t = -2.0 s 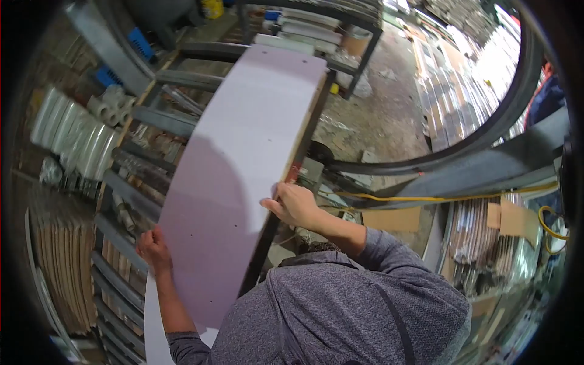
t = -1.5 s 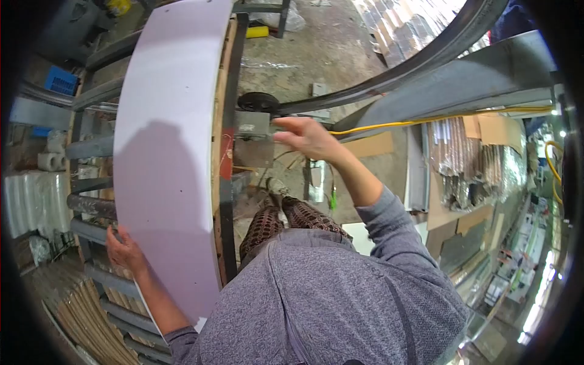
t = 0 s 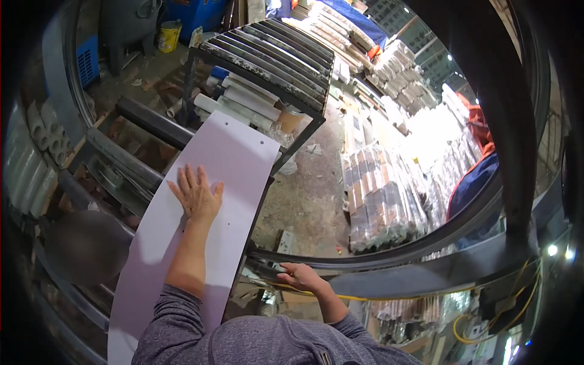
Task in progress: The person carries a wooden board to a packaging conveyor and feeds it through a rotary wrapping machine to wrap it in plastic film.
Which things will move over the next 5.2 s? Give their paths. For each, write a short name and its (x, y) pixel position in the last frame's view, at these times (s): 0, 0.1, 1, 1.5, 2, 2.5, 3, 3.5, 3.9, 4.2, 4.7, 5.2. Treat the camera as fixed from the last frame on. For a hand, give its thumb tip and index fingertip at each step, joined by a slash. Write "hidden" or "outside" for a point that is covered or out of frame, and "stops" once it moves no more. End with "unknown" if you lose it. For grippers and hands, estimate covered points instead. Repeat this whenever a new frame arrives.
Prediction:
long white wooden board: (201, 242) (200, 239) (202, 236) (210, 221) (206, 234) (187, 252) (193, 241) (207, 217) stops
roll of clear plastic film: hidden hidden hidden hidden hidden (127, 75) (240, 101) (353, 145) (395, 166) (297, 195) (175, 141) (135, 33)
large metal wrapping machine ring: (438, 237) (438, 237) (438, 237) (418, 253) (417, 247) (419, 250) (450, 211) stops
left hand: (217, 186)/(197, 168) (205, 180)/(183, 164) (192, 171)/(169, 163) (194, 171)/(171, 162) (195, 171)/(172, 162) (196, 169)/(172, 161) (198, 169)/(173, 159) (197, 170)/(174, 159) (200, 164)/(178, 152) (205, 157)/(182, 146) stops
right hand: (280, 275)/(282, 264) (278, 265)/(279, 253) (287, 238)/(288, 222) (442, 197)/(446, 196) (438, 226)/(439, 218) (340, 256)/(343, 254) (307, 162)/(312, 160) (382, 5)/outside (365, 165)/(367, 167) (332, 148)/(330, 148) (263, 133)/(275, 125) (245, 141)/(261, 133)

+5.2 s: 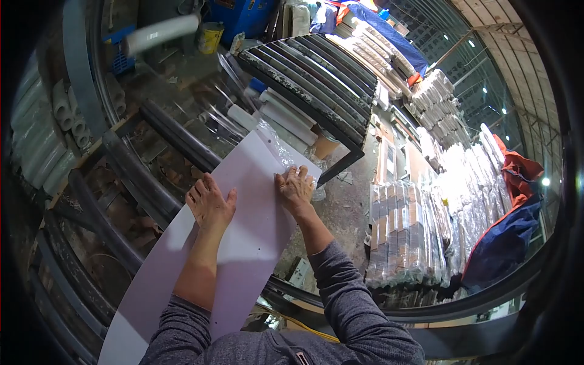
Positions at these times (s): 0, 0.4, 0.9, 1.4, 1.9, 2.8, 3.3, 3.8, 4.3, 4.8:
long white wooden board: (224, 255) (223, 257) (224, 256) (222, 254) (227, 249) (218, 253) (220, 248) (228, 250) (233, 247) (233, 247)
roll of clear plastic film: (162, 34) (311, 27) (506, 128) (335, 148) (198, 176) (381, 101) (503, 74) (365, 242) stops
left hand: (232, 192)/(205, 174) (231, 191)/(205, 174) (231, 191)/(205, 175) (231, 191)/(204, 174) (237, 184)/(210, 169) (209, 217)/(181, 199) (216, 208)/(187, 190) (217, 206)/(190, 188) (225, 197)/(198, 180) (228, 194)/(200, 176)
right hand: (277, 177)/(296, 168) (269, 178)/(292, 170) (267, 182)/(290, 171) (276, 136)/(282, 133) (282, 136)/(289, 137) (285, 151)/(286, 139) (354, 124)/(355, 124) (312, 188)/(309, 189) (307, 177)/(307, 176) (309, 174)/(306, 173)

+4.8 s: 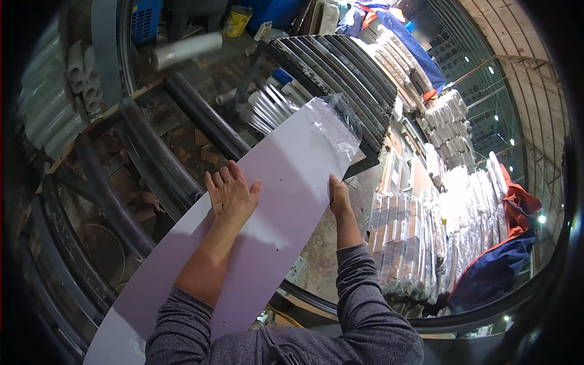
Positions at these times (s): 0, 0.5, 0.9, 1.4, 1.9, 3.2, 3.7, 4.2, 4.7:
left hand: (255, 184)/(228, 162) (255, 182)/(229, 161) (255, 183)/(230, 161) (265, 175)/(240, 154) (237, 213)/(213, 184) (211, 221)/(191, 218) (214, 215)/(194, 213) (239, 192)/(219, 187) (245, 186)/(225, 179)
right hand: (331, 175)/(327, 173) (320, 127)/(321, 106) (370, 110)/(368, 106) (328, 184)/(333, 179) (329, 175)/(342, 174) (315, 195)/(333, 191) (314, 194)/(331, 189) (309, 207)/(331, 205) (305, 210)/(328, 207)

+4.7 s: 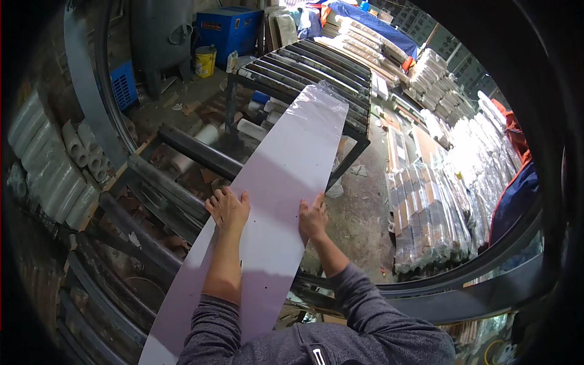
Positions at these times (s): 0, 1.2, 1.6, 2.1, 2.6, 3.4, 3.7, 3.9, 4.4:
long white wooden board: (265, 233) (264, 236) (268, 231) (273, 219) (276, 212) (274, 210) (273, 209) (275, 208) (280, 198)
left hand: (243, 193)/(226, 193) (216, 233)/(201, 239) (223, 222)/(206, 228) (231, 207)/(214, 211) (234, 204)/(218, 206) (205, 254)/(189, 257) (205, 252)/(191, 257) (207, 248)/(192, 253) (215, 234)/(200, 240)
right hand: (303, 200)/(324, 193) (298, 214)/(322, 207) (303, 205)/(325, 198) (308, 192)/(328, 188) (302, 204)/(325, 197) (305, 198)/(328, 192) (298, 216)/(322, 208) stops

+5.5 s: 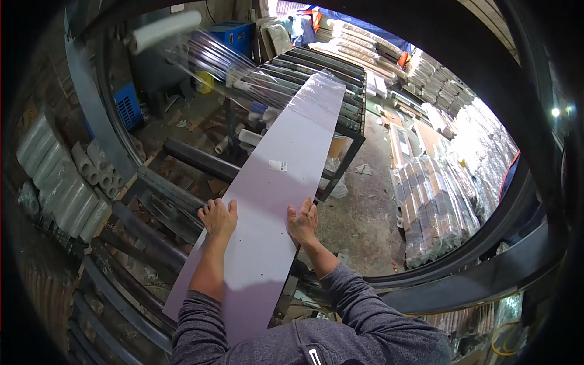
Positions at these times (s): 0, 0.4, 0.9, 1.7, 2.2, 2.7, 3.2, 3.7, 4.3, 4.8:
long white wooden board: (280, 182) (280, 180) (278, 185) (280, 180) (286, 170) (289, 167) (287, 165) (289, 165) (283, 167) (288, 161)
left hand: (232, 202)/(219, 205) (203, 248)/(193, 252) (204, 246)/(193, 252) (211, 233)/(200, 239) (223, 213)/(211, 220) (227, 207)/(215, 213) (226, 209)/(215, 213) (207, 252)/(194, 253) (210, 242)/(198, 245) (221, 221)/(209, 225)

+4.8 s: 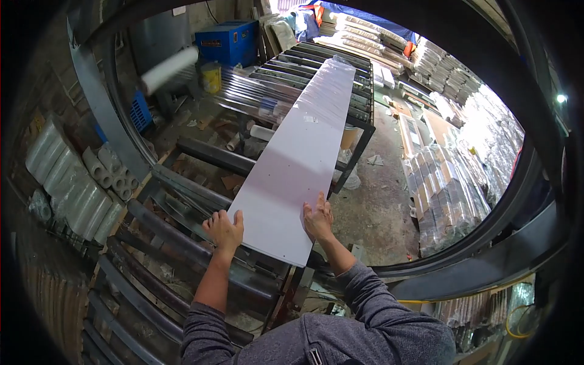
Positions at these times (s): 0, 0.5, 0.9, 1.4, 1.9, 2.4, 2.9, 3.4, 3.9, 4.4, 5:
long white wooden board: (301, 151) (306, 143) (305, 140) (304, 136) (306, 134) (305, 135) (303, 133) (304, 132) (306, 127) stops
left hand: (238, 212)/(226, 217) (247, 195)/(236, 199) (251, 190)/(239, 194) (255, 182)/(243, 185) (258, 176)/(248, 180) (266, 202)/(244, 181) (273, 191)/(247, 175) (277, 183)/(252, 168) (282, 173)/(257, 158) (277, 155)/(264, 154) (280, 155)/(266, 150)
right hand: (307, 204)/(323, 192) (312, 191)/(328, 180) (315, 185)/(330, 176) (317, 181)/(334, 172) (319, 174)/(336, 166) (322, 171)/(336, 165) (321, 174)/(329, 175) (320, 176)/(331, 178) (325, 166)/(332, 176) (327, 163)/(331, 173) (331, 159)/(334, 170)

